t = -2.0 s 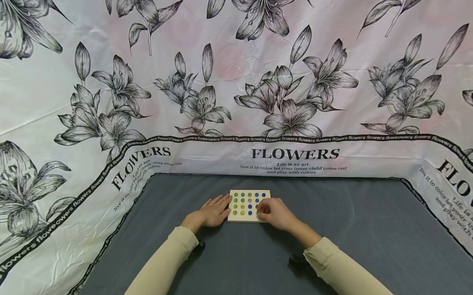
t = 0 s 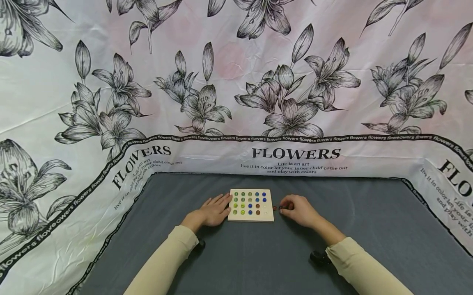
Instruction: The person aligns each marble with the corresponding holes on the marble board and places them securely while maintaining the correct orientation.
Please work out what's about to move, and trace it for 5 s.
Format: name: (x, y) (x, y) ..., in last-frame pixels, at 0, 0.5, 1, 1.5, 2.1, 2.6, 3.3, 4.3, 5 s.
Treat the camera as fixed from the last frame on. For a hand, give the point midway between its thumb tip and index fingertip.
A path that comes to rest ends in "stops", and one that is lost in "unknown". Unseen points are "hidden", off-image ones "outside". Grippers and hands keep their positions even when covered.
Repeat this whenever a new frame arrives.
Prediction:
red marble: (275, 208) (275, 208) (277, 207) (270, 205) (265, 205) stops
red marble: (280, 208) (280, 208) (280, 208) (280, 208) (280, 208) (280, 208) (280, 208) (275, 208) (268, 208)
right hand: (283, 207) (283, 208) (280, 207) (273, 205) (268, 206) (272, 205) (279, 206) (277, 208) (271, 209)

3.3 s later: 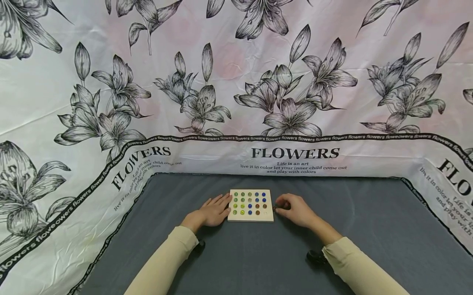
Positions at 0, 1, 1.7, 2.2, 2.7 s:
red marble: (277, 207) (274, 208) (268, 208) (265, 212) hidden
right hand: (279, 206) (277, 208) (271, 208) (268, 212) unknown

